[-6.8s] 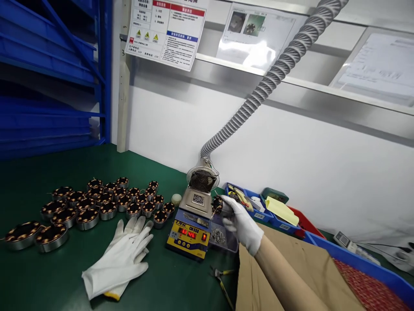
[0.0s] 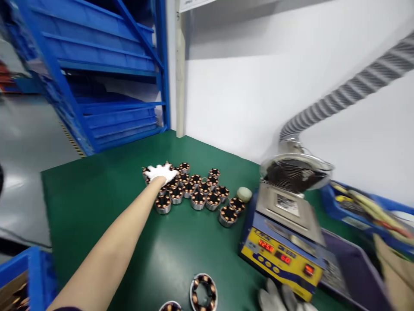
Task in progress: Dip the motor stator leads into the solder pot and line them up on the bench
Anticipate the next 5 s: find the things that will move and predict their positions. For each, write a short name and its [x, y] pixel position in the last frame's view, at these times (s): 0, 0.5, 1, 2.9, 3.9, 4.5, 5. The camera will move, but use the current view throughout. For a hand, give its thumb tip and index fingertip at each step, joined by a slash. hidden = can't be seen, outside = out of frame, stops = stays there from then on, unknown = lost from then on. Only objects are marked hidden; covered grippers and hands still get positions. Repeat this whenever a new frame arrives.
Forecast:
copper-wound motor stator: [214, 175] [214, 175] [214, 175] [214, 175] [214, 175] [214, 175] [215, 184]
bunch of motor stators: [158, 183] [161, 183] [164, 238] outside stops
bunch of motor stators: [188, 186] [188, 186] [188, 186] [187, 204] [175, 248] stops
bunch of motor stators: [225, 205] [225, 205] [225, 205] [225, 205] [224, 205] [209, 285] [209, 285]
left hand: [175, 172]/[167, 167] [177, 168]/[167, 167] [180, 211]/[176, 204] [195, 205]/[191, 198] [226, 210]/[226, 199] [220, 221]/[217, 214] [223, 191]/[218, 186]

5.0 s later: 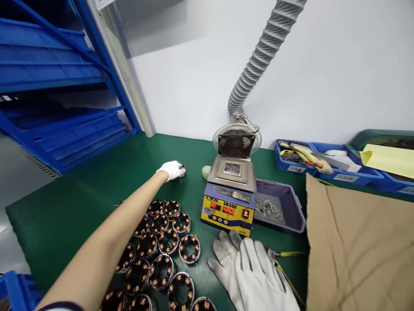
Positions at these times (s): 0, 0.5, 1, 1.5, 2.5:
copper-wound motor stator: [204, 306] [204, 306] outside hidden hidden
copper-wound motor stator: [180, 170] [180, 208] [167, 246] stops
left hand: [187, 174]/[184, 171] [187, 216]/[181, 210] outside unknown
right hand: [232, 272]/[232, 247] [234, 298]/[230, 272] outside unknown

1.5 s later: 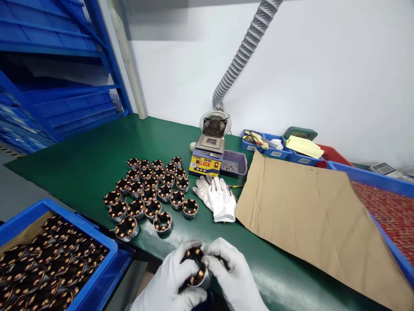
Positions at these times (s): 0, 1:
copper-wound motor stator: [194, 266] [205, 271]
left hand: [203, 290]/[205, 277] [189, 231]/[195, 239]
right hand: [202, 254]/[203, 267] [214, 268]/[194, 252]

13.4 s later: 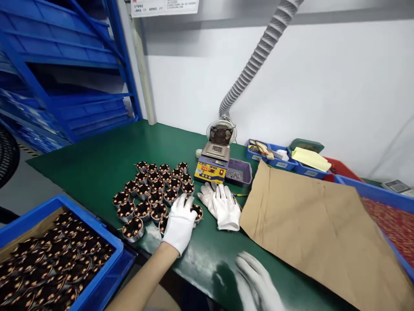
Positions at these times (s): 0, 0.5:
copper-wound motor stator: [196, 213] [216, 266]
left hand: [192, 223]/[195, 219] [218, 290]/[217, 246]
right hand: [240, 272]/[238, 259] [224, 262]/[213, 244]

